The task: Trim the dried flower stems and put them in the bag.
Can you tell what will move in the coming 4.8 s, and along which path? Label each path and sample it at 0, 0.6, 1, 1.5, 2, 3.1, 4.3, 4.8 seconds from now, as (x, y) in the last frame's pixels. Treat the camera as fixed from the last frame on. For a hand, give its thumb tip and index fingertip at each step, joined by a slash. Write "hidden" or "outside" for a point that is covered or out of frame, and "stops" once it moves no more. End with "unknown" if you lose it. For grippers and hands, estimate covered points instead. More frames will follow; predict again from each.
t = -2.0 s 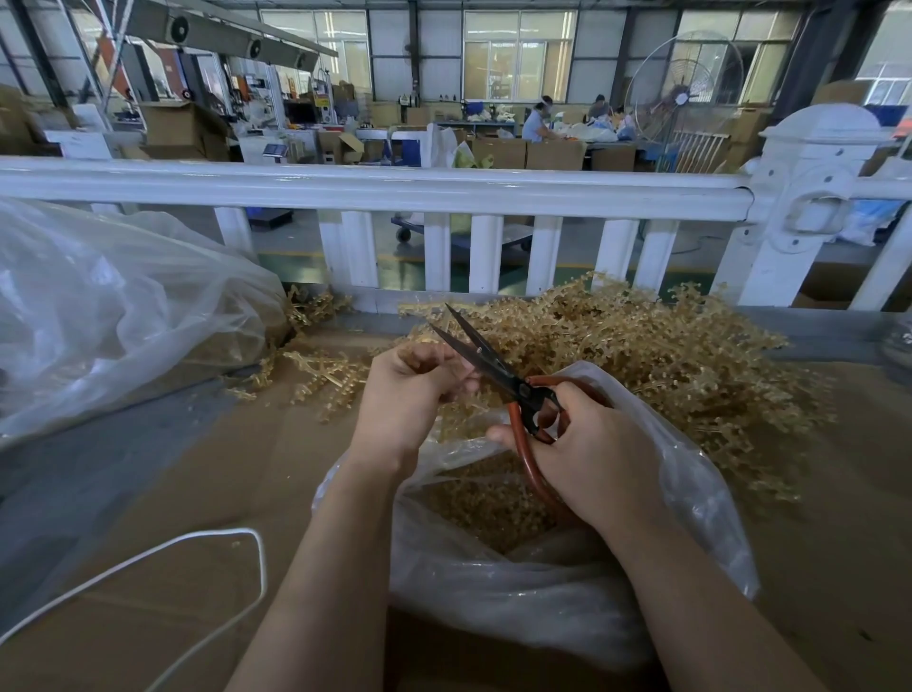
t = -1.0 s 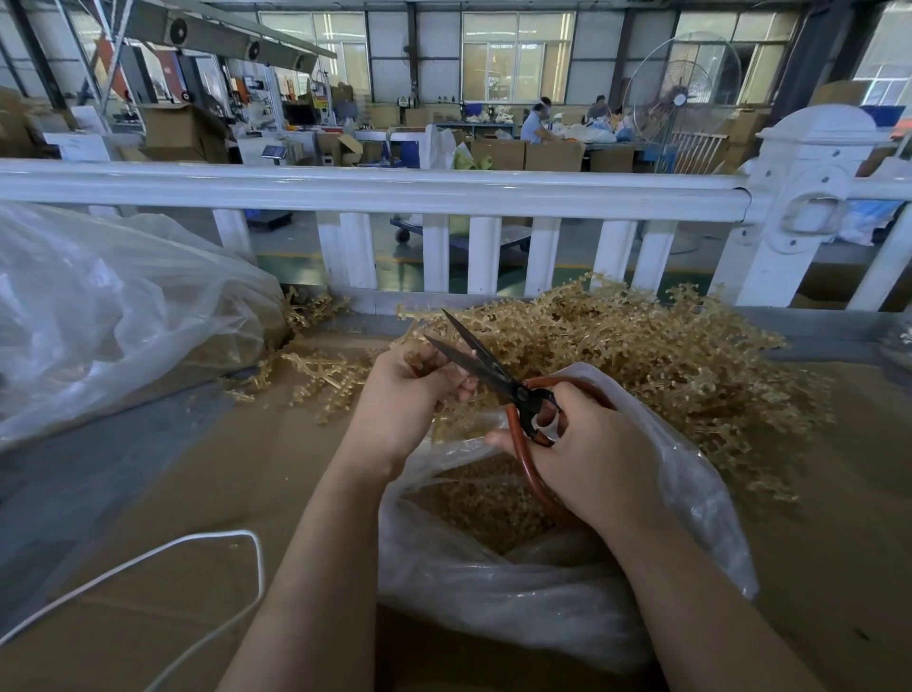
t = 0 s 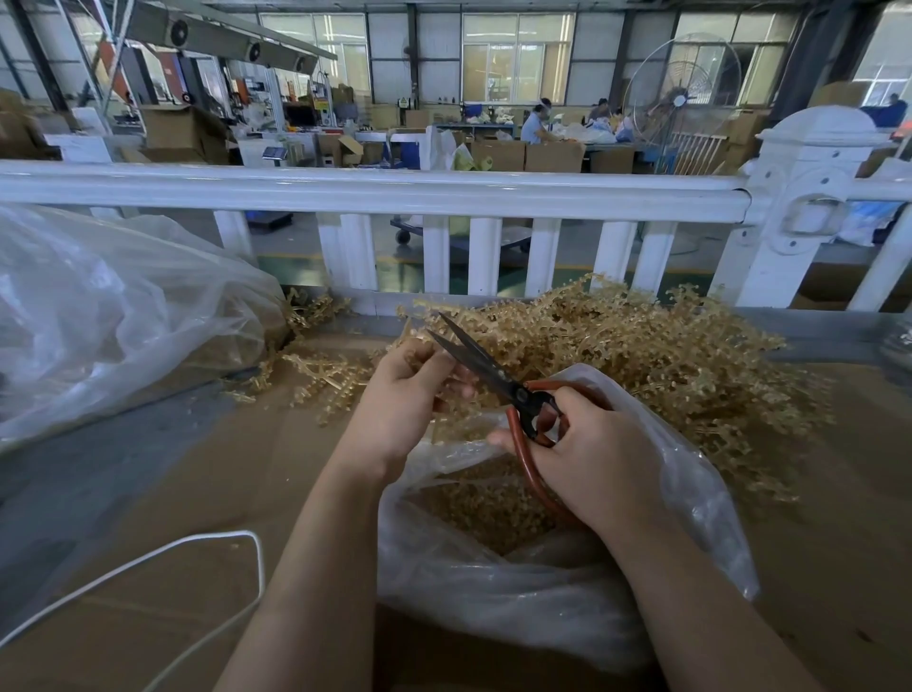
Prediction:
red-handled scissors: (523, 398) (525, 396) (525, 397) (524, 396) (522, 393) (542, 378) (526, 391) (526, 393)
golden dried flower sprig: (446, 368) (448, 363) (447, 363) (449, 363) (470, 380) (477, 370) (454, 365) (453, 365)
left hand: (448, 350)/(469, 364) (455, 364)/(473, 376) (453, 361)/(468, 384) (457, 357)/(467, 382) (479, 381)/(490, 402) (475, 361)/(478, 369) (469, 356)/(480, 364) (468, 360)/(482, 362)
right hand: (493, 429)/(532, 424) (491, 432)/(534, 414) (492, 425)/(540, 427) (495, 427)/(549, 436) (494, 420)/(519, 429) (499, 403)/(536, 412) (490, 422)/(546, 422) (489, 428)/(547, 429)

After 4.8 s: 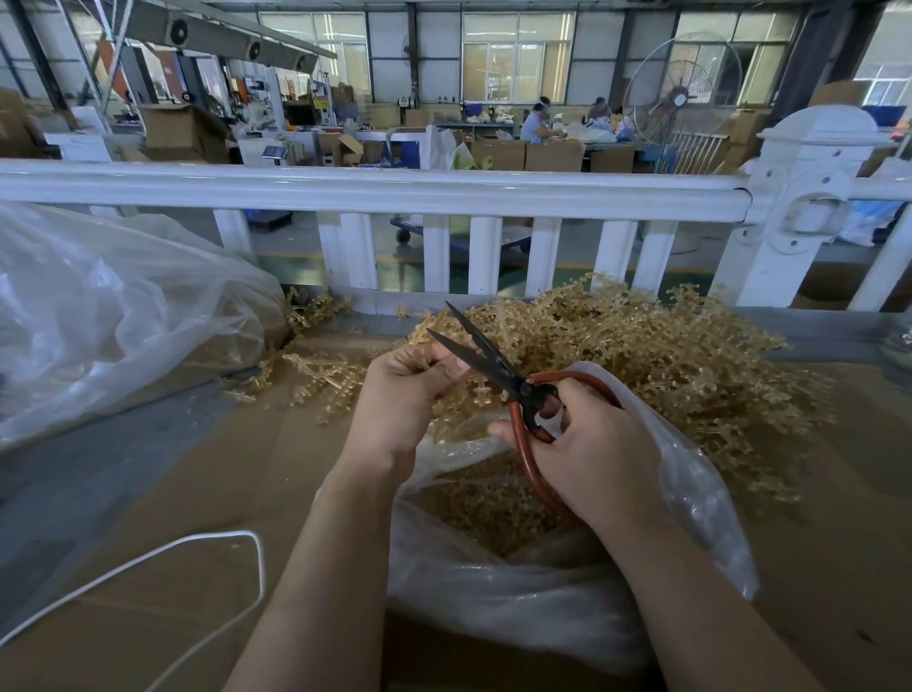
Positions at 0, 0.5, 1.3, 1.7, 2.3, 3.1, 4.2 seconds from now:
red-handled scissors: (526, 392) (526, 390) (526, 394) (530, 394) (557, 381) (573, 370) (521, 393)
golden dried flower sprig: (453, 365) (453, 366) (452, 363) (462, 362) (480, 367) (500, 384) (462, 370)
left hand: (469, 360)/(482, 362) (472, 360)/(481, 359) (469, 358)/(475, 353) (469, 360)/(462, 358) (476, 363)/(485, 361) (512, 373)/(503, 367) (460, 364)/(459, 345)
right hand: (489, 428)/(547, 428) (492, 423)/(546, 421) (493, 420)/(547, 430) (498, 424)/(522, 413) (521, 396)/(539, 412) (543, 389)/(554, 415) (488, 430)/(539, 421)

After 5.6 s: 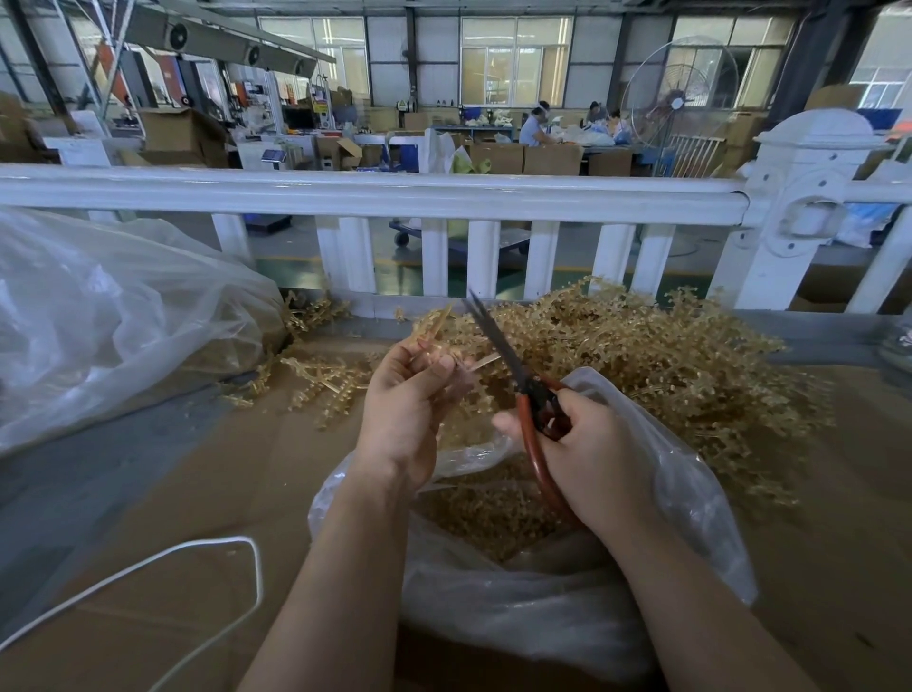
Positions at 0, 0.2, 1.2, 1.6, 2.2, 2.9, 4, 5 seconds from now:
red-handled scissors: (532, 390) (549, 376) (560, 374) (555, 376) (524, 396) stops
golden dried flower sprig: (465, 368) (473, 368) (481, 371) (482, 373) (442, 371) (438, 369) (441, 367) (434, 362)
left hand: (455, 361)/(445, 353) (459, 364)/(451, 353) (492, 363)/(467, 354) (510, 378)/(467, 380) (475, 367)/(469, 369) (465, 368)/(465, 374) (466, 357)/(471, 359) (466, 352)/(476, 350)
right hand: (500, 417)/(524, 431) (518, 396)/(542, 439) (525, 394)/(522, 400) (522, 398)/(524, 410) (495, 432)/(529, 418) (496, 429)/(538, 433) stops

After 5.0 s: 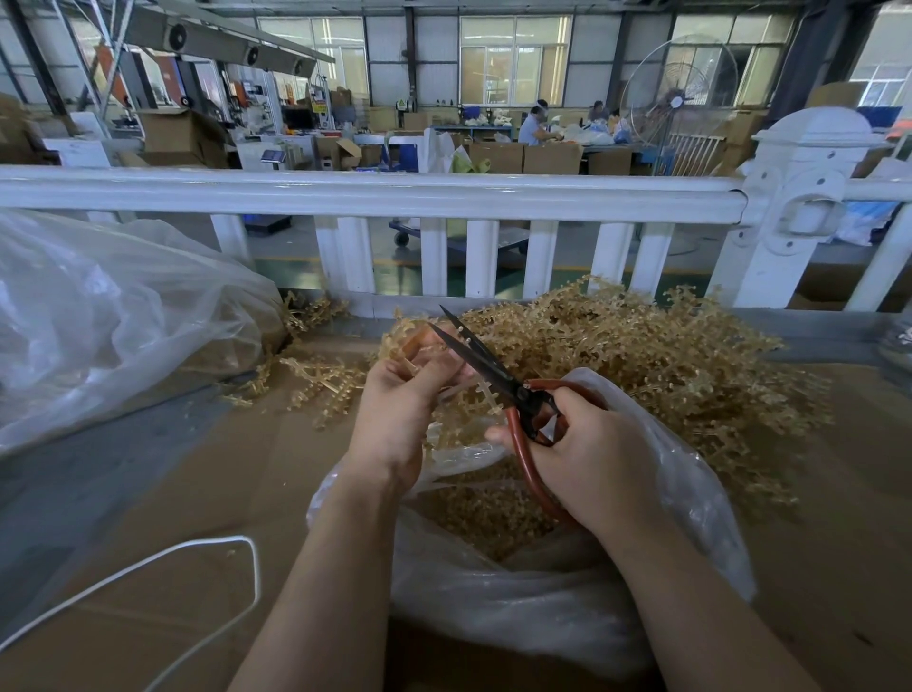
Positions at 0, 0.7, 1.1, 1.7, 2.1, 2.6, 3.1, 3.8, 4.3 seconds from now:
red-handled scissors: (522, 398) (521, 400) (520, 400) (520, 398) (520, 400) (520, 399) (516, 402) (547, 378) (566, 373)
golden dried flower sprig: (433, 362) (436, 365) (434, 364) (435, 363) (435, 362) (436, 362) (433, 363) (460, 376) (473, 364)
left hand: (465, 352)/(475, 351) (467, 356)/(480, 358) (463, 347)/(475, 354) (464, 347)/(481, 351) (462, 349)/(478, 354) (462, 356)/(480, 364) (450, 353)/(463, 358) (470, 359)/(475, 358) (513, 382)/(513, 362)
right hand: (494, 425)/(533, 428) (493, 431)/(525, 424) (495, 435)/(527, 434) (492, 433)/(525, 430) (490, 437)/(522, 426) (492, 435)/(523, 434) (488, 437)/(508, 424) (514, 400)/(515, 420) (532, 388)/(526, 413)

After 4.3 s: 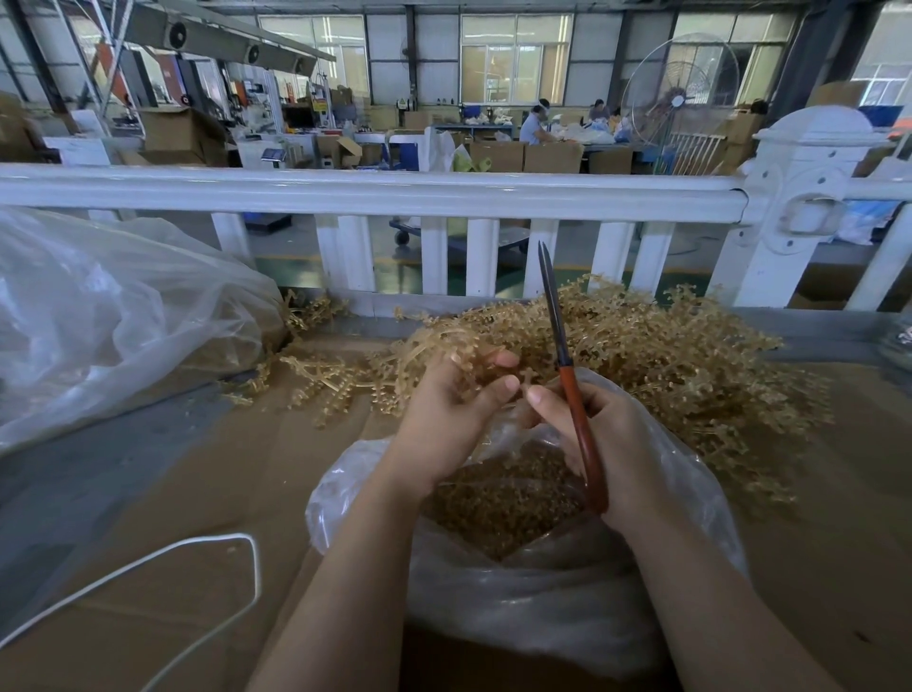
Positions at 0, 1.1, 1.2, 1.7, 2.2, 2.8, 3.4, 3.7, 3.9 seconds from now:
red-handled scissors: (566, 371) (571, 365) (588, 364) (602, 360) (608, 360) (603, 363) (598, 366) stops
golden dried flower sprig: (473, 362) (482, 369) (491, 366) (493, 360) (406, 344) (366, 375) stops
left hand: (513, 380)/(513, 360) (562, 456)/(535, 419) (566, 426)/(530, 397) (542, 398)/(525, 387) (388, 317)/(395, 324) (335, 329)/(334, 350) (377, 351)/(375, 366) (381, 330)/(373, 345) (463, 347)/(380, 344)
right hand: (531, 386)/(525, 411) (522, 399)/(529, 397) (524, 393)/(539, 389) (545, 389)/(553, 381) (556, 384)/(541, 377) (554, 387)/(538, 383) stops

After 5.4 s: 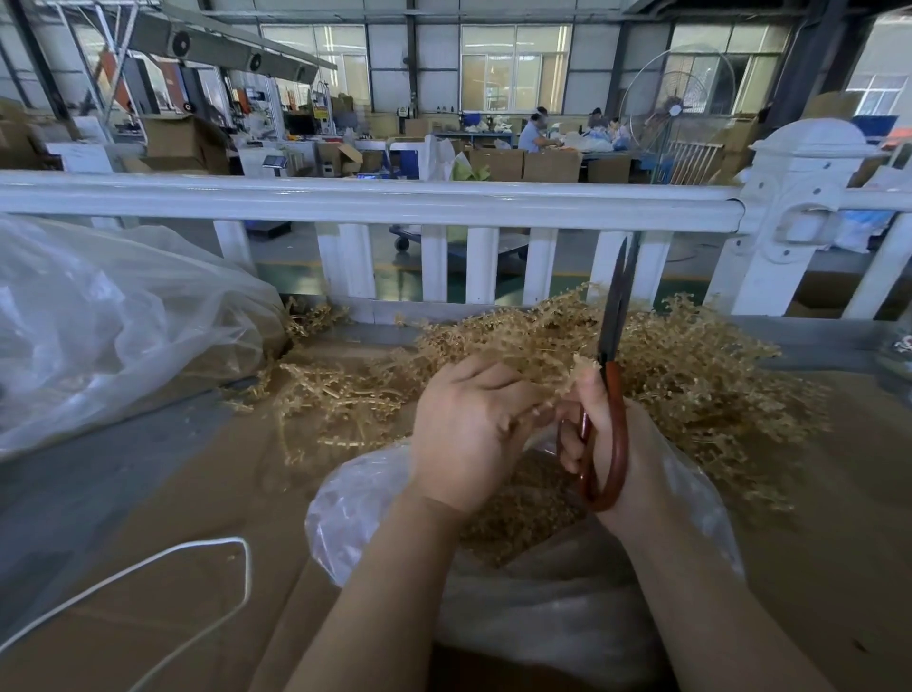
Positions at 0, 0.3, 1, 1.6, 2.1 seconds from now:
red-handled scissors: (607, 367) (605, 367) (618, 368) (616, 369) (574, 376)
golden dried flower sprig: (553, 401) (555, 426) (560, 414) (556, 407) (513, 400)
left hand: (547, 396)/(541, 399) (584, 441)/(561, 411) (504, 428)/(515, 373) (517, 419)/(512, 389) (451, 388)/(455, 376)
right hand: (578, 368)/(553, 408) (544, 392)/(543, 393) (553, 411)/(549, 400) (561, 403)/(563, 391) (513, 391)/(529, 417)

